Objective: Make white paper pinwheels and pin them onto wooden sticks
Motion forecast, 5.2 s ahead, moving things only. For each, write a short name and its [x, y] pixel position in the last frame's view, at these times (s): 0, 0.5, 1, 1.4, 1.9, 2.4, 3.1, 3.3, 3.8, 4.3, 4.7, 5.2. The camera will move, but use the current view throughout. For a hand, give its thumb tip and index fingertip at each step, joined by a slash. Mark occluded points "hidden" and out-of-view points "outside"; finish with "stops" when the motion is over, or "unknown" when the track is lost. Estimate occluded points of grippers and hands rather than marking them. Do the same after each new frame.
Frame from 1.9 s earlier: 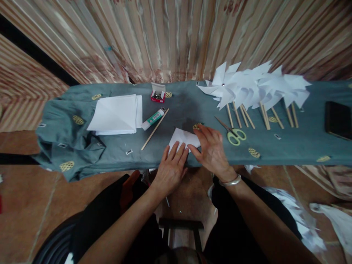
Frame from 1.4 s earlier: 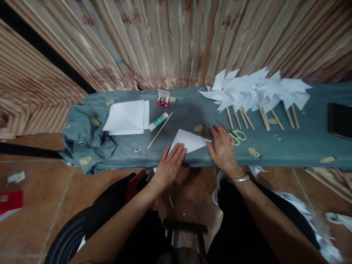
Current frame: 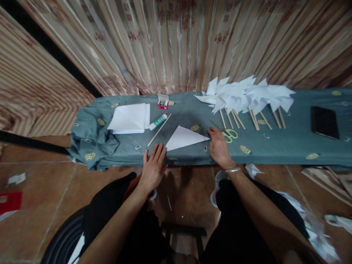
white square paper sheet: [185, 138] [182, 137] [189, 148] [198, 144] [187, 132] [168, 119] [169, 118] [172, 120] [175, 122] [175, 123] [175, 123] [178, 125]
green-handled scissors: [227, 133] [227, 133] [227, 133] [227, 133] [222, 133] [214, 138] [203, 152] stops
left hand: [165, 162]/[166, 148] [166, 158]/[162, 142] [171, 144]/[167, 135] [188, 150]/[187, 147] [178, 136]/[174, 137] [163, 126]/[161, 127] [165, 127]/[162, 127] [167, 128]/[165, 128] [169, 129]/[166, 129] [169, 130]/[166, 129] [168, 130]/[166, 129] [171, 132]/[168, 132]
right hand: [212, 139]/[205, 130] [195, 139]/[194, 133] [205, 138]/[201, 136] [211, 134]/[207, 132] [225, 136]/[225, 134] [216, 144]/[214, 136] [203, 161]/[194, 152] [201, 161]/[193, 154] [201, 162]/[193, 154] stops

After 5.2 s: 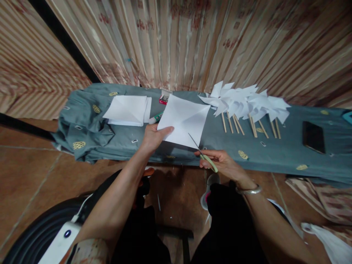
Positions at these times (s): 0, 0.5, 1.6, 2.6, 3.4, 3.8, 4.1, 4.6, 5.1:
white square paper sheet: [184, 121] [186, 123] [190, 127] [193, 144] [198, 140] [191, 127] [183, 123] [169, 110] [175, 114]
green-handled scissors: [201, 153] [203, 153] [205, 154] [230, 140] [224, 138] [216, 132] [209, 136] [189, 159] [187, 157]
left hand: [173, 128]/[170, 128] [176, 131]/[174, 130] [181, 135]/[177, 134] [181, 145]/[177, 147] [182, 134]/[182, 131] [199, 148]/[194, 138] [186, 134]/[179, 126] [173, 122]/[168, 119] [178, 126]/[173, 123]
right hand: [200, 164]/[193, 155] [200, 163]/[194, 155] [199, 163]/[199, 163] [217, 147]/[220, 133] [215, 142]/[217, 133] [205, 134]/[208, 130] [196, 140]/[200, 134] [182, 166]/[182, 163] [180, 163]/[180, 162]

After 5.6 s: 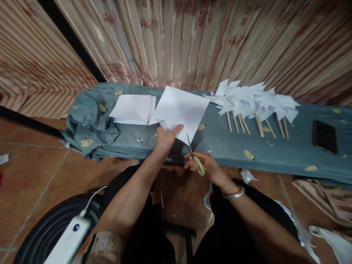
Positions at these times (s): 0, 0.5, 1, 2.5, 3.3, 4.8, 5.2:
white square paper sheet: [180, 113] [179, 113] [182, 115] [186, 118] [189, 121] [190, 123] [186, 122]
left hand: [184, 125]/[179, 123] [183, 125]/[178, 123] [184, 127]/[180, 124] [187, 129]/[179, 122] [190, 131]/[184, 127] [191, 135]/[185, 128] [188, 133]/[182, 127]

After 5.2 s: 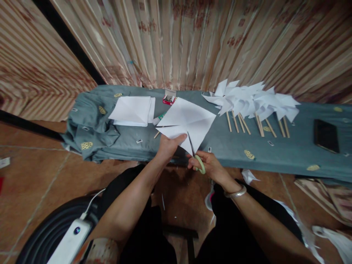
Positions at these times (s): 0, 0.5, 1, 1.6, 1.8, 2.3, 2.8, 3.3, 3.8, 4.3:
white square paper sheet: [186, 123] [181, 126] [196, 145] [189, 120] [184, 119] [173, 112] [177, 113] [176, 114] [177, 116] [178, 117]
green-handled scissors: [196, 157] [232, 147] [225, 135] [219, 126] [212, 131] [198, 153] stops
left hand: [188, 134]/[181, 128] [180, 136]/[174, 129] [193, 151]/[189, 145] [199, 137]/[192, 133] [193, 132]/[185, 129] [180, 128]/[175, 122] [183, 131]/[177, 126] [182, 131]/[176, 128] [183, 132]/[177, 131] [185, 134]/[177, 132]
right hand: [187, 162]/[188, 161] [225, 145]/[216, 145] [214, 143]/[214, 137] [206, 126]/[210, 125] [202, 129]/[204, 131] [194, 158]/[191, 161] [191, 158]/[189, 161] stops

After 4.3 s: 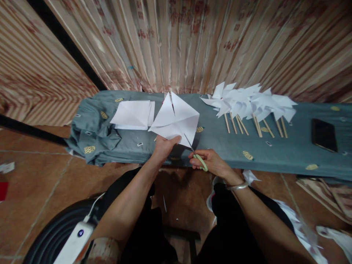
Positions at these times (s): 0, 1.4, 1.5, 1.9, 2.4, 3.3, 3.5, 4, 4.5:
white square paper sheet: [177, 120] [182, 124] [182, 125] [181, 126] [173, 124] [190, 140] [190, 140] [188, 129] [181, 127]
green-handled scissors: [195, 154] [196, 153] [196, 153] [196, 152] [200, 157] [218, 133] [217, 134] [210, 133] [202, 136]
left hand: [183, 137]/[176, 135] [187, 142]/[180, 133] [187, 142]/[181, 133] [186, 142]/[180, 132] [180, 137]/[174, 132] [185, 157]/[186, 146] [185, 149]/[186, 144] [188, 138]/[185, 135] [187, 138]/[181, 133]
right hand: [188, 162]/[189, 162] [187, 160]/[190, 161] [187, 160]/[191, 161] [187, 160]/[190, 160] [193, 164]/[193, 164] [207, 141]/[208, 136] [207, 141]/[208, 135] [198, 135]/[201, 130] [191, 140]/[193, 138]

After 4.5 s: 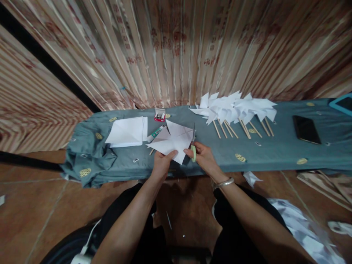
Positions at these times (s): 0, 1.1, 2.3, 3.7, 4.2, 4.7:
white square paper sheet: [173, 140] [165, 133] [166, 134] [170, 137] stops
green-handled scissors: [194, 146] [180, 170] [179, 170] [180, 168] stops
left hand: [179, 150]/[174, 146] [172, 144]/[165, 138] [171, 144]/[166, 141] [173, 149]/[170, 146] [173, 149]/[170, 146] [175, 151]/[171, 148]
right hand: [183, 151]/[186, 149] [171, 175]/[175, 178] [172, 176]/[175, 178] [172, 173]/[176, 174] stops

